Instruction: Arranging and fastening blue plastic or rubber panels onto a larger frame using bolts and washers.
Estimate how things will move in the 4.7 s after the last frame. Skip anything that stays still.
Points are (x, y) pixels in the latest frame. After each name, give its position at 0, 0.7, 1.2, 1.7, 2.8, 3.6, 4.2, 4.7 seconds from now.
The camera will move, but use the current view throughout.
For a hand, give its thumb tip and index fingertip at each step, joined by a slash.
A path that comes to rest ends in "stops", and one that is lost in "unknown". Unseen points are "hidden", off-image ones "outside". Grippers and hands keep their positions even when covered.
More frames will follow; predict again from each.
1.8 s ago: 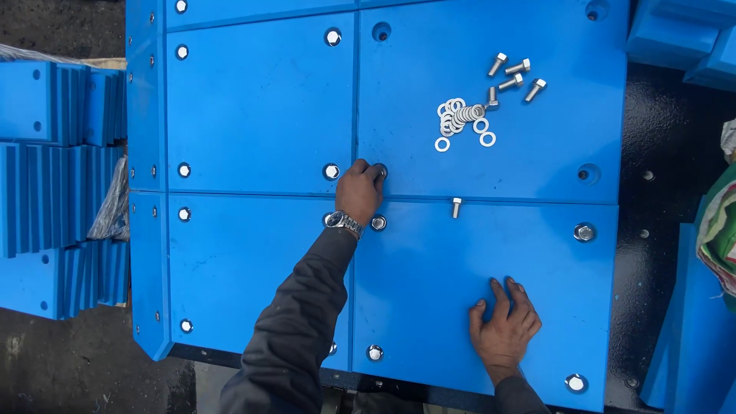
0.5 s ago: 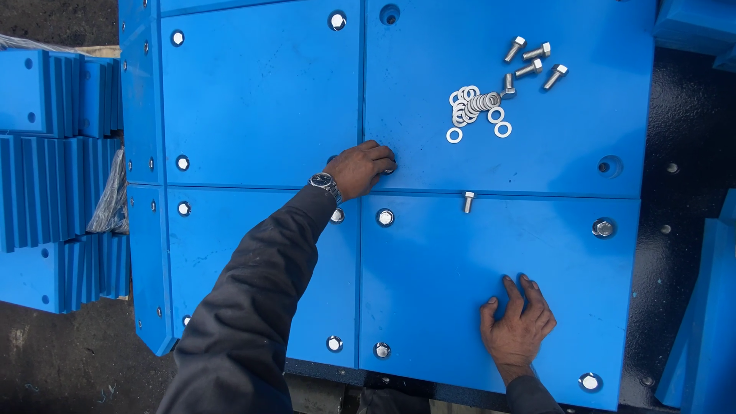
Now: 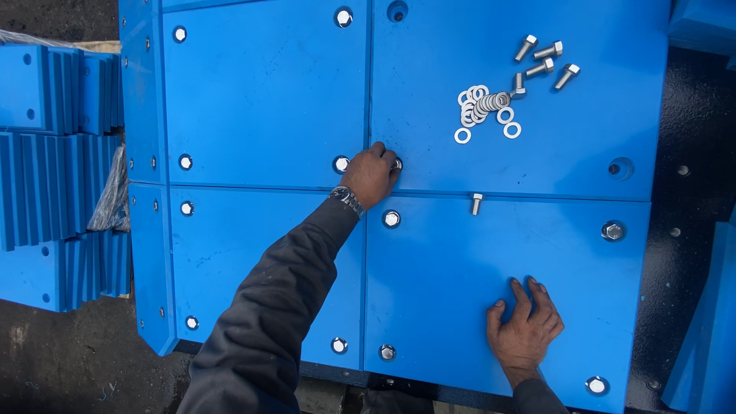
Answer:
silver hex bolt: (476, 204) (476, 204) (476, 204) (476, 204) (476, 204) hidden hidden (641, 173)
flat silver washer: (462, 136) (462, 136) (462, 136) (462, 136) (462, 136) (470, 143) (635, 167) hidden
left hand: (395, 170)/(389, 159) (396, 172)/(399, 163) (396, 173)/(400, 160) (393, 174)/(403, 166) (402, 172)/(400, 163) (391, 183)/(403, 173) (521, 225)/(512, 189) (522, 230)/(513, 193)
right hand: (501, 303)/(517, 285) (504, 301)/(519, 283) (503, 303)/(519, 285) (505, 304)/(520, 285) (507, 306)/(522, 288) (473, 173)/(474, 149) (608, 196)/(629, 174) (628, 183)/(650, 173)

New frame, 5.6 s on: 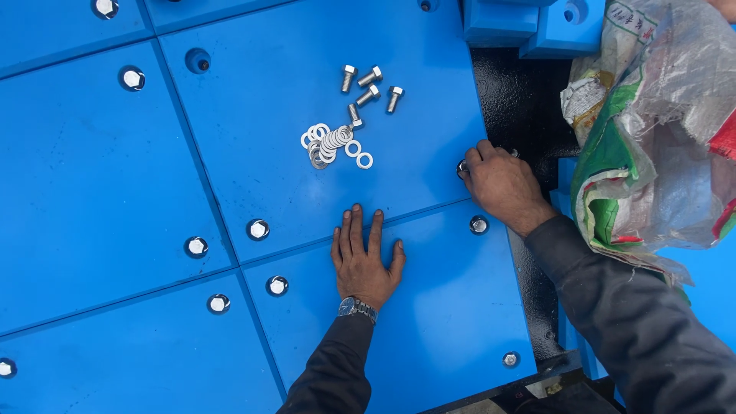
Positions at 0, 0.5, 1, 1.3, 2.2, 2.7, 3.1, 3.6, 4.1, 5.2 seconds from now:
flat silver washer: (365, 160) (365, 160) (365, 160) (365, 160) (365, 160) (365, 160) (365, 160) (365, 160) (354, 154) (327, 124)
right hand: (463, 174)/(477, 162) (463, 174)/(482, 169) (462, 172)/(483, 165) (458, 172)/(483, 167) (464, 166)/(483, 163) (451, 172)/(467, 168) (459, 167)/(477, 164) (461, 171)/(480, 169) (355, 167)/(366, 151) (331, 130)/(335, 126)

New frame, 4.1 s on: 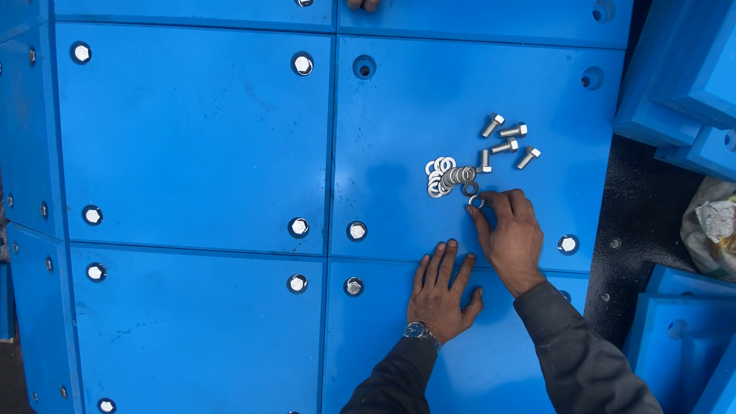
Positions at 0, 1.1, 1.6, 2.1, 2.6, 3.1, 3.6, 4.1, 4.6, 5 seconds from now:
flat silver washer: (476, 201) (466, 168) (579, 119) (602, 84) (602, 84) hidden hidden hidden hidden hidden
silver hex bolt: (528, 158) (528, 158) (528, 158) (528, 158) (564, 121) (601, 84) (596, 83) (595, 86) (594, 85) (600, 85)
left hand: (479, 292)/(472, 257) (471, 297)/(467, 263) (471, 295)/(465, 261) (478, 290)/(472, 257) (552, 158)/(553, 139) (602, 87)/(619, 71) (599, 86)/(596, 76) (594, 90)/(599, 81) (586, 88)/(591, 78) (589, 88)/(606, 84)
right hand: (470, 212)/(487, 201) (467, 173)/(469, 168) (588, 122)/(576, 126) (571, 268)/(598, 266) (574, 266)/(608, 265) (572, 274)/(609, 270) (575, 270)/(612, 266) (578, 270)/(614, 267) stops

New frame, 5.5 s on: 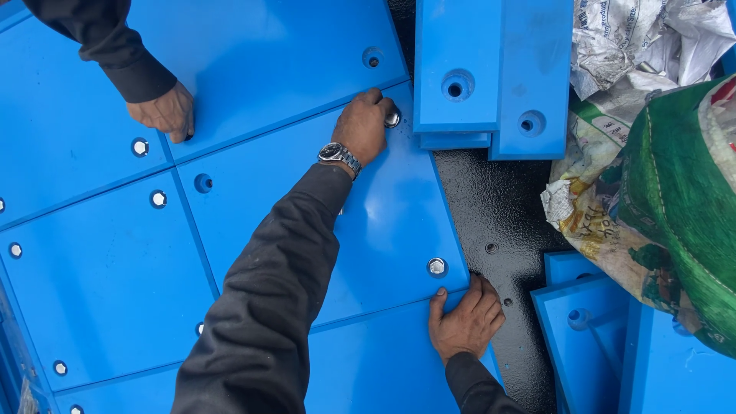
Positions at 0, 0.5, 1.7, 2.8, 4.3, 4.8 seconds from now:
flat silver washer: hidden hidden hidden hidden (202, 206) (220, 209)
left hand: (378, 123)/(387, 107) (390, 126)/(393, 109) (289, 213)/(285, 205) (307, 239)/(303, 238) (181, 211)/(159, 187) (190, 210)/(190, 209)
right hand: (443, 292)/(478, 276) (443, 292)/(478, 276) (447, 295)/(481, 280) (449, 283)/(480, 281) (495, 253)/(509, 252) unknown

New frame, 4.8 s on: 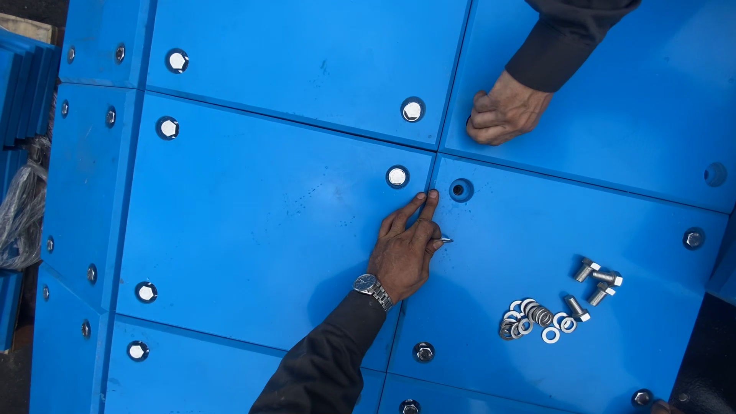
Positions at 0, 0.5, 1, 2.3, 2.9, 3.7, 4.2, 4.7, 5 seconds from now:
silver hex bolt: (423, 352) (423, 352) (423, 352) (423, 352) (423, 352) (420, 333) (422, 339) (414, 332) (409, 325)
flat silver washer: (444, 239) (443, 228) (423, 242) (442, 230) (435, 207) (469, 279) stops
left hand: (440, 239)/(435, 235) (440, 235)/(435, 234) (428, 250)/(419, 246) (436, 232)/(431, 232) (431, 231)/(429, 227) (425, 343)/(419, 331) (417, 352)/(428, 341) (412, 349)/(419, 333) (405, 348)/(418, 336)

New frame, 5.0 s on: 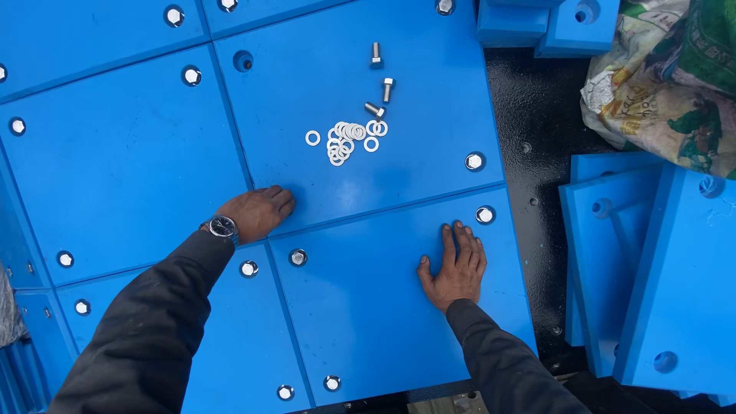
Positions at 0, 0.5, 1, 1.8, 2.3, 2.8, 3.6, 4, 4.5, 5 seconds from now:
silver hex bolt: (285, 201) (274, 211) stops
left hand: (276, 213)/(286, 201) (445, 180)/(440, 167) (463, 162)/(471, 157) (349, 384)/(347, 375) unknown
right hand: (426, 256)/(446, 225) (423, 255)/(443, 225) (424, 257)/(444, 226) (429, 271)/(451, 241) (481, 350)/(491, 340) (474, 379)/(478, 369) (462, 368)/(465, 363) (467, 357)/(472, 356) unknown

